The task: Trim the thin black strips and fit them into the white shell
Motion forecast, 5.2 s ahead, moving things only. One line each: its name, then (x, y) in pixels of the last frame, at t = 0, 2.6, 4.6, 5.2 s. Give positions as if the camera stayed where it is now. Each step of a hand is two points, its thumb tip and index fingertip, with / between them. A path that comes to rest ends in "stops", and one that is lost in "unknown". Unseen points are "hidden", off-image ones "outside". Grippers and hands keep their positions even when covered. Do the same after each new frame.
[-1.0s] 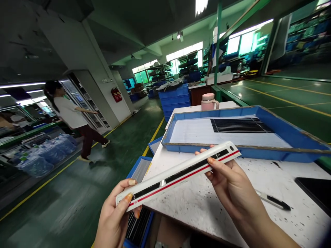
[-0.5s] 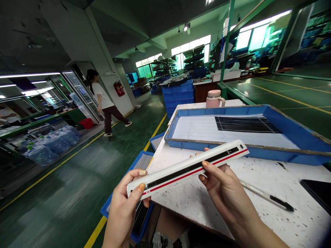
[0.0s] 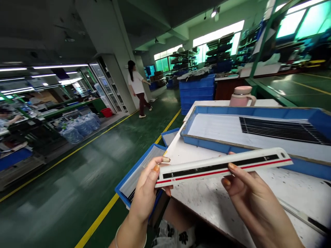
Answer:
white train shell with red stripe: (220, 167) (192, 174) (218, 159) (218, 159)
thin black strip: (220, 167) (201, 174) (198, 190) (187, 193)
left hand: (159, 163)/(168, 162) (157, 171)/(156, 164) (183, 153)/(188, 153) (180, 159)/(187, 160)
right hand: (229, 162)/(235, 168) (257, 170)/(277, 151) unknown

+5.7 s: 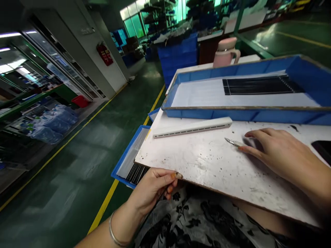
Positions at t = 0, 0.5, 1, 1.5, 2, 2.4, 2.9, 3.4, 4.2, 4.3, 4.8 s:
thin black strip: (161, 196) (166, 212) (169, 209) (186, 186) stops
pen-shaped trimming knife: (239, 145) (215, 154) hidden hidden hidden hidden hidden hidden hidden hidden hidden
left hand: (180, 173)/(181, 182) (186, 181)/(185, 188) (188, 178)/(186, 192) (186, 184)/(188, 194) (185, 185)/(189, 195) (185, 185)/(189, 194) stops
right hand: (242, 144)/(247, 141) (225, 187)/(213, 164) (212, 208)/(191, 177) (206, 211)/(194, 180) (208, 207)/(195, 182) (203, 212)/(194, 181) (204, 212)/(196, 180) (204, 211)/(196, 181) stops

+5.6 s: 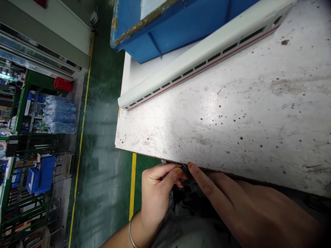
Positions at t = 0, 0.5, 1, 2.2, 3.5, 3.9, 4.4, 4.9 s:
right hand: (213, 204)/(193, 166) (215, 193)/(192, 163) (214, 197)/(192, 165) (222, 196)/(192, 166) (222, 194)/(192, 167) (219, 195)/(190, 169) (221, 196)/(190, 168) (223, 196)/(193, 168)

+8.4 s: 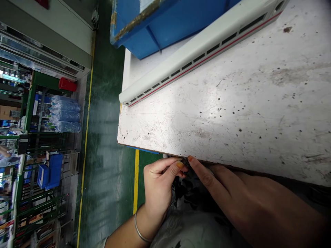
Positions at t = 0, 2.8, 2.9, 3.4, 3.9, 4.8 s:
left hand: (181, 160)/(185, 165) (188, 160)/(184, 185) (189, 161)/(184, 185) stops
right hand: (224, 186)/(192, 161) (240, 200)/(197, 163) (237, 202)/(199, 164) (234, 195)/(199, 161) (234, 196)/(198, 163) (235, 195)/(196, 161)

